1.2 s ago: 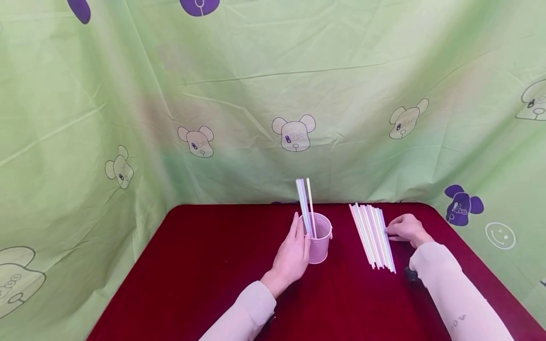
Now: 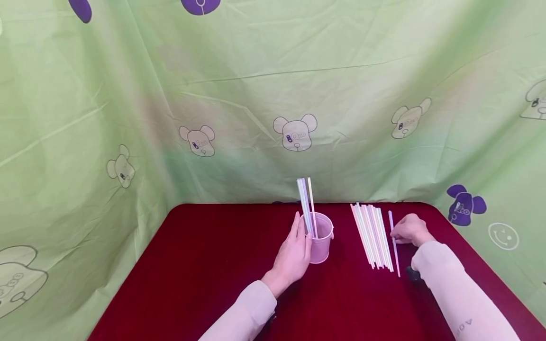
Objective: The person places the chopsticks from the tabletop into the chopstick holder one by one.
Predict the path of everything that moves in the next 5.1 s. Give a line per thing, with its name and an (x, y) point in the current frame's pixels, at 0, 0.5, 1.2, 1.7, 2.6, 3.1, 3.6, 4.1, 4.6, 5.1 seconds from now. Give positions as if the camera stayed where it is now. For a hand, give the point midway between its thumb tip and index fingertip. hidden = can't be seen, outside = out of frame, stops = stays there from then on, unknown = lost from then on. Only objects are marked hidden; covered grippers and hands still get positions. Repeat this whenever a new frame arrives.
purple striped straw: (394, 243) (393, 228) (368, 196) (352, 183) (325, 204) (320, 208) (315, 209) (312, 209) hidden hidden
right hand: (401, 236) (402, 216) (378, 187) (362, 176) (331, 203) (326, 208) (321, 211) (323, 209) (357, 198) (379, 204)

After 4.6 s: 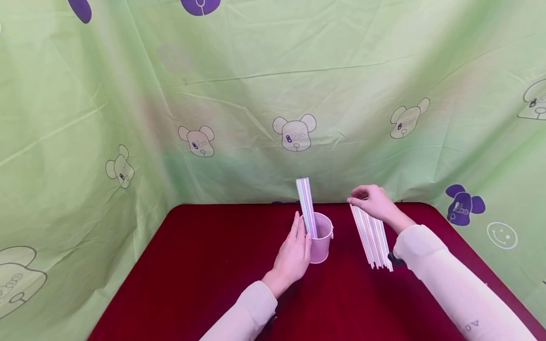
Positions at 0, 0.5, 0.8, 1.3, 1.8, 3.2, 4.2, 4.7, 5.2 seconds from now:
green striped straw: hidden (386, 240) (386, 240) (386, 240) (385, 239) hidden (358, 204) (347, 187) (333, 197)
right hand: (357, 198) (378, 204) (387, 214) (393, 221) (391, 228) unknown

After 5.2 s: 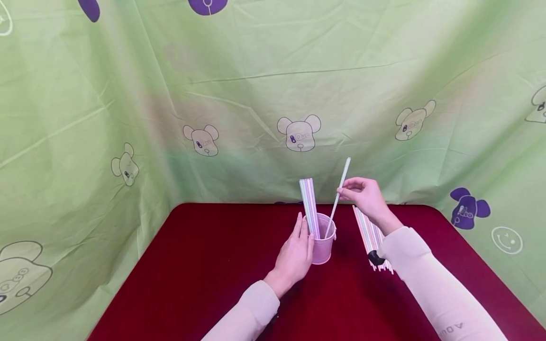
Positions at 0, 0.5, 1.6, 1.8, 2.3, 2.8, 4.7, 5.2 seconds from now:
green striped straw: (337, 198) (328, 206) (318, 209) (316, 209) hidden hidden hidden hidden
right hand: (347, 189) (334, 204) (323, 208) (323, 208) (340, 198) (371, 204) (396, 235) (394, 236)

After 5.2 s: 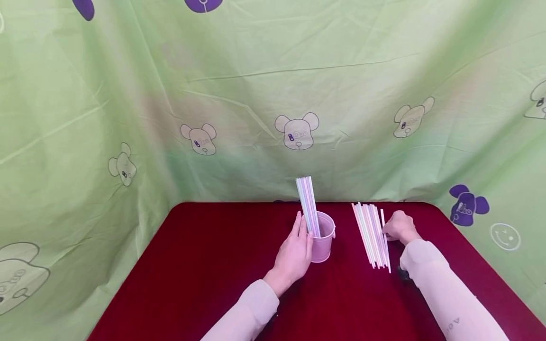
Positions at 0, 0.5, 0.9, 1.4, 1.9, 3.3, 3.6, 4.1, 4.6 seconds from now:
yellow striped straw: (386, 241) (382, 234) (370, 216) (355, 194) (349, 185) (320, 206) (318, 207) (315, 207) hidden
right hand: (393, 233) (390, 225) (379, 208) (364, 185) (358, 177) (326, 208) (324, 210) (333, 205) (366, 202)

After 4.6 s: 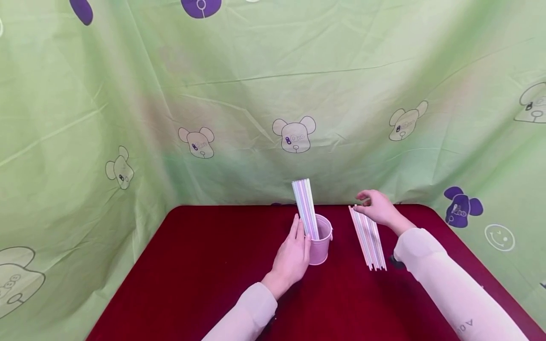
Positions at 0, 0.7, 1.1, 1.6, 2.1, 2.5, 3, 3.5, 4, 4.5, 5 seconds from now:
pink striped straw: hidden (379, 240) (379, 240) (379, 240) (379, 240) (379, 240) (381, 241) (375, 235) (368, 229) (355, 199) (341, 190)
right hand: (362, 204) (383, 227) (386, 230) stops

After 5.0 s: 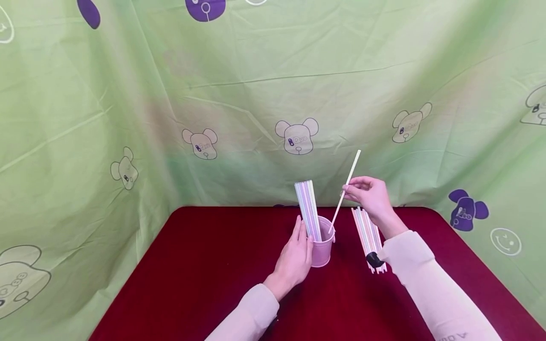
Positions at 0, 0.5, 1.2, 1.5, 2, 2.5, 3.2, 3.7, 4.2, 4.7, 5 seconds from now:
pink striped straw: (344, 191) (330, 202) (322, 210) (319, 211) (316, 211) hidden hidden hidden hidden hidden hidden
right hand: (353, 187) (337, 200) (327, 213) (325, 217) (334, 213) (365, 213) (387, 228) (385, 232) stops

